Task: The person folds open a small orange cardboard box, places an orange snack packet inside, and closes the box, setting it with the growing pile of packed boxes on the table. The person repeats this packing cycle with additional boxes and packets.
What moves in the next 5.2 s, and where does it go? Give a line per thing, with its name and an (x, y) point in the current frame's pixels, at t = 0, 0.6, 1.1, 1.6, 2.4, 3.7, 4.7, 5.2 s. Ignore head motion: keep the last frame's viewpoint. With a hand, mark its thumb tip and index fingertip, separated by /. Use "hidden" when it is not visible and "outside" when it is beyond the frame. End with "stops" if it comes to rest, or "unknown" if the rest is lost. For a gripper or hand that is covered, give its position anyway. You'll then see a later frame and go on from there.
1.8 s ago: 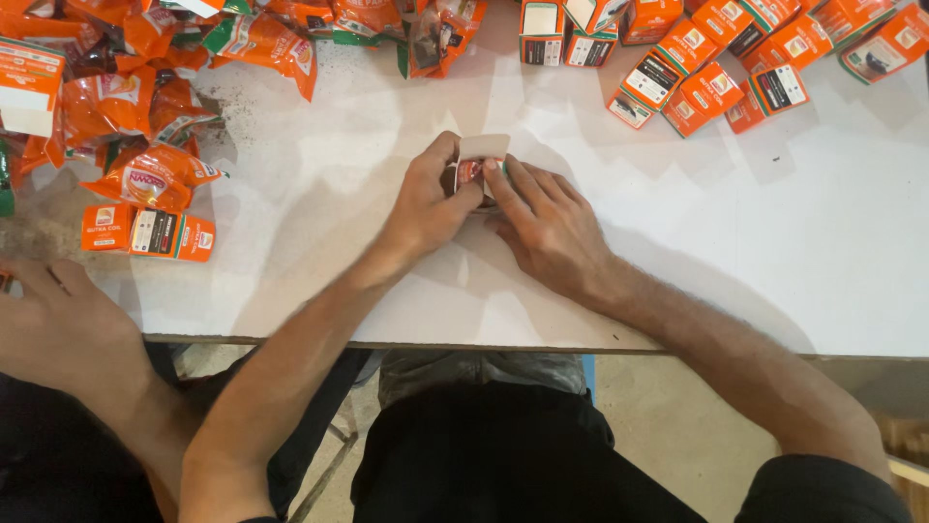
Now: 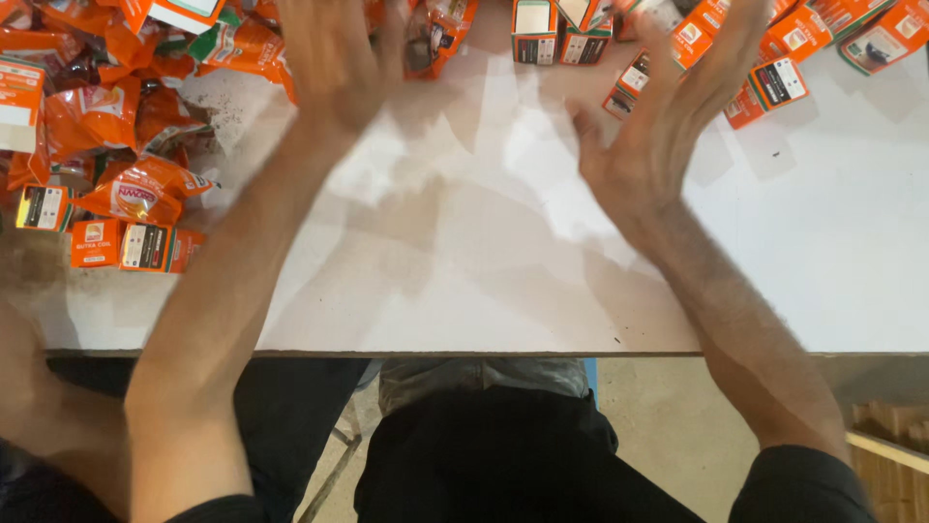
small orange cardboard box: hidden (550, 142) (495, 175) (480, 164) (481, 179) (491, 196) hidden hidden
small orange cardboard box: hidden (401, 133) (367, 151) (335, 169) (335, 169) (335, 169) (385, 172) (494, 162)
orange snack packet: (437, 36) (437, 36) (458, 76) (489, 184) (485, 186) hidden hidden hidden
orange snack packet: hidden hidden hidden (381, 52) (381, 52) (381, 52) (381, 52) (415, 19)
right hand: (572, 113)/(634, 47) (546, 142)/(558, 89) (503, 210)/(513, 149) (508, 217)/(495, 151) (493, 225)/(503, 159) (504, 226)/(499, 208) (485, 229)/(512, 126) (492, 203)/(513, 139)

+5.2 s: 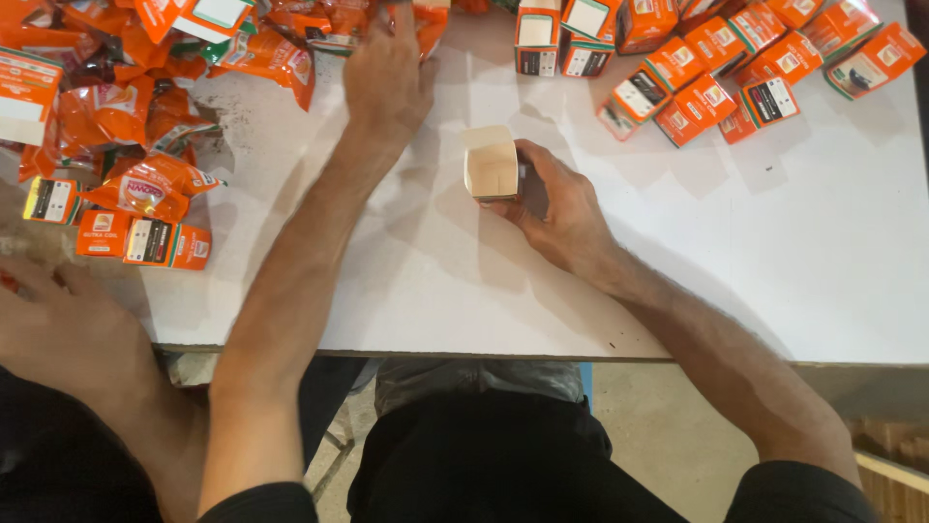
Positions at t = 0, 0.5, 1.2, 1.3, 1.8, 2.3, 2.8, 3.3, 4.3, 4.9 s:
small orange cardboard box: (492, 169) (488, 167) (487, 184) (490, 181) (483, 187) (489, 195) (491, 197) (499, 177) (668, 34) (668, 34)
small orange cardboard box: hidden (399, 42) (399, 42) (399, 42) (399, 42) (399, 42) (399, 42) (399, 42) (322, 83) (331, 157)
orange snack packet: (421, 32) (486, 190) (475, 192) (479, 182) (476, 186) hidden hidden hidden hidden hidden
left hand: (430, 65)/(401, 6) (493, 209)/(470, 193) (488, 182)/(482, 161) (484, 179)/(461, 148) (469, 183)/(465, 181) (475, 193)/(491, 168) (485, 221)/(483, 204) (471, 230)/(480, 196) (389, 83)/(397, 42) (434, 120)/(440, 83)
right hand: (489, 206)/(511, 146) (490, 217)/(501, 162) (488, 231)/(496, 174) (492, 231)/(496, 170) (497, 227)/(487, 171) (500, 231)/(503, 178) (499, 225)/(505, 182) (519, 211)/(513, 190) (496, 189)/(520, 122) (505, 208)/(519, 147)

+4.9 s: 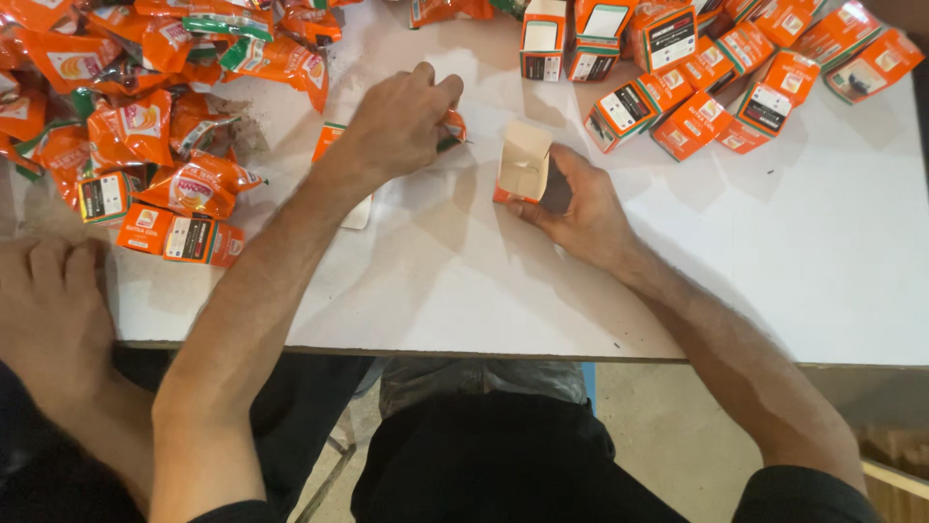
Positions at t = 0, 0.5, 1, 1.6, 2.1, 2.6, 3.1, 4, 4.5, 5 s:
small orange cardboard box: (521, 169) (517, 160) (503, 184) (503, 188) (505, 186) (504, 187) (504, 179) (597, 89) (576, 101) (576, 101)
small orange cardboard box: (343, 163) (343, 163) (343, 163) (343, 163) (343, 163) (343, 163) (343, 163) (491, 178) (503, 172) (501, 187)
orange snack packet: (449, 129) (517, 183) (505, 186) hidden hidden hidden hidden hidden hidden hidden
orange snack packet: (447, 12) hidden hidden hidden hidden hidden hidden hidden (489, 43) (482, 193)
left hand: (443, 126)/(449, 91) (498, 207)/(514, 170) (500, 175)/(491, 139) (495, 179)/(497, 173) (497, 211)/(501, 181) (496, 204)/(500, 182) (503, 199)/(500, 187) (472, 197)/(503, 170) (453, 73)/(476, 20) (488, 209)/(473, 206)
right hand: (510, 208)/(524, 151) (507, 214)/(517, 160) (505, 225)/(527, 159) (507, 222)/(515, 185) (505, 214)/(539, 170) (509, 216)/(515, 178) (518, 214)/(521, 174) (490, 215)/(496, 146) (503, 202)/(515, 145) (490, 224)/(504, 175)

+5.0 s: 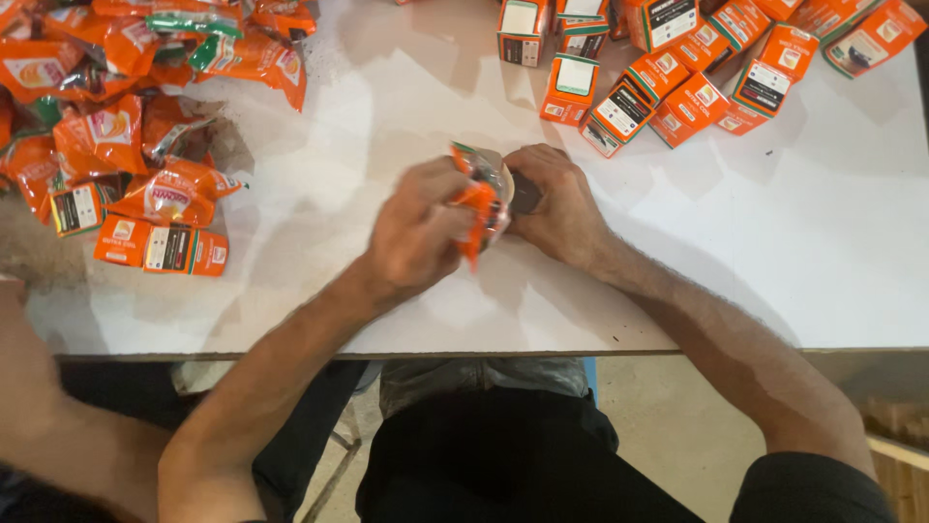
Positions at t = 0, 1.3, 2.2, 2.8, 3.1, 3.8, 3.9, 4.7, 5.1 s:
small orange cardboard box: (496, 185) (479, 188) (489, 185) (586, 14) hidden hidden hidden hidden hidden
small orange cardboard box: hidden hidden hidden outside outside (479, 161) stops
orange snack packet: (257, 61) (257, 61) (257, 61) (257, 61) (257, 61) (340, 93) (396, 135) (479, 172) (485, 171)
left hand: (485, 214)/(469, 215) (456, 164)/(468, 183) (482, 212)/(479, 196) (444, 81)/(429, 30) (492, 29)/outside (344, 125)/(349, 91) (370, 141)/(384, 110) (480, 191)/(480, 155) (479, 158)/(475, 147)
right hand: (487, 226)/(500, 173) (493, 220)/(490, 162) (492, 220)/(509, 171) (537, 115)/(600, 42) (515, 159)/(573, 61) (483, 197)/(497, 122) (485, 204)/(495, 131) (489, 215)/(500, 147) (487, 214)/(511, 136)

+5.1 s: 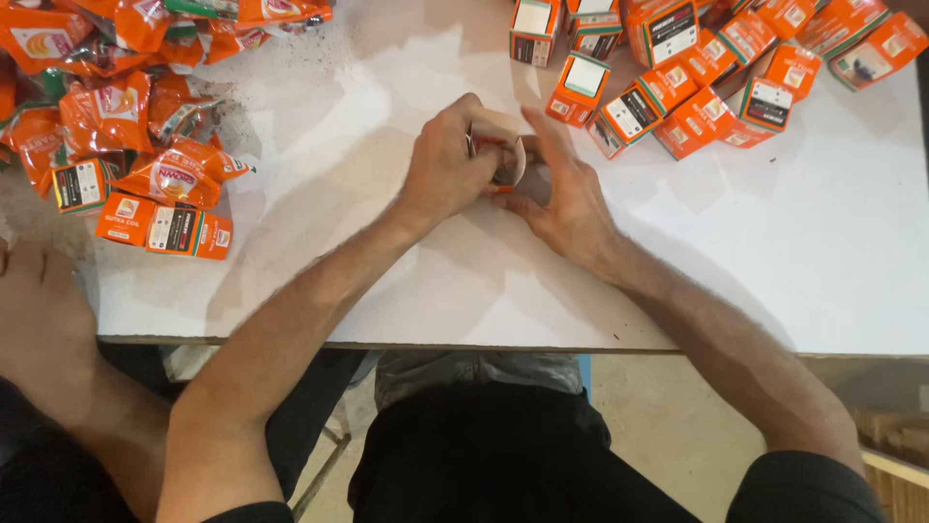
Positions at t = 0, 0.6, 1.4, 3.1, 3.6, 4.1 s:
small orange cardboard box: hidden hidden hidden outside outside (173, 53)
left hand: (493, 147)/(490, 137) (489, 149)/(496, 147) (488, 186)/(495, 167) unknown
right hand: (499, 204)/(527, 127) (506, 199)/(511, 159) (502, 199)/(530, 154) unknown

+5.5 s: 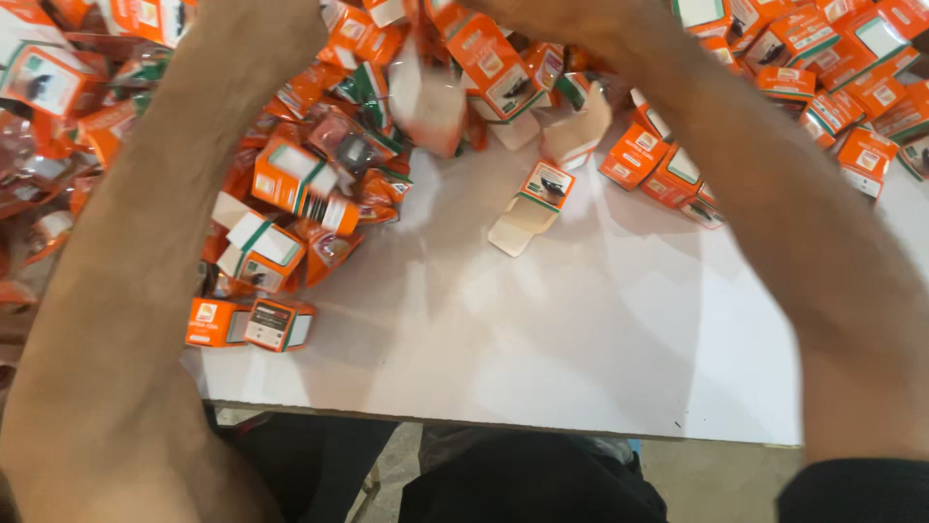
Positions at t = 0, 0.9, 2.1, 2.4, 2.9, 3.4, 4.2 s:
small orange cardboard box: (537, 200) (569, 248) (576, 308) (565, 298) (560, 292) (534, 280) (539, 276)
orange snack packet: hidden hidden (570, 325) (562, 301) (557, 296) hidden hidden
small orange cardboard box: (491, 65) (460, 135) stops
left hand: (295, 42)/(293, 32) (445, 168)/(401, 99) (562, 334)/(559, 317) (563, 295)/(540, 240) (540, 286)/(562, 279) (535, 268)/(539, 267) (542, 303)/(544, 282)
right hand: (463, 10)/(487, 10) (548, 297)/(583, 210) (562, 354)/(570, 293) (564, 347)/(577, 287) (572, 335)/(577, 295) (569, 325)/(575, 294) (552, 304)/(573, 265)

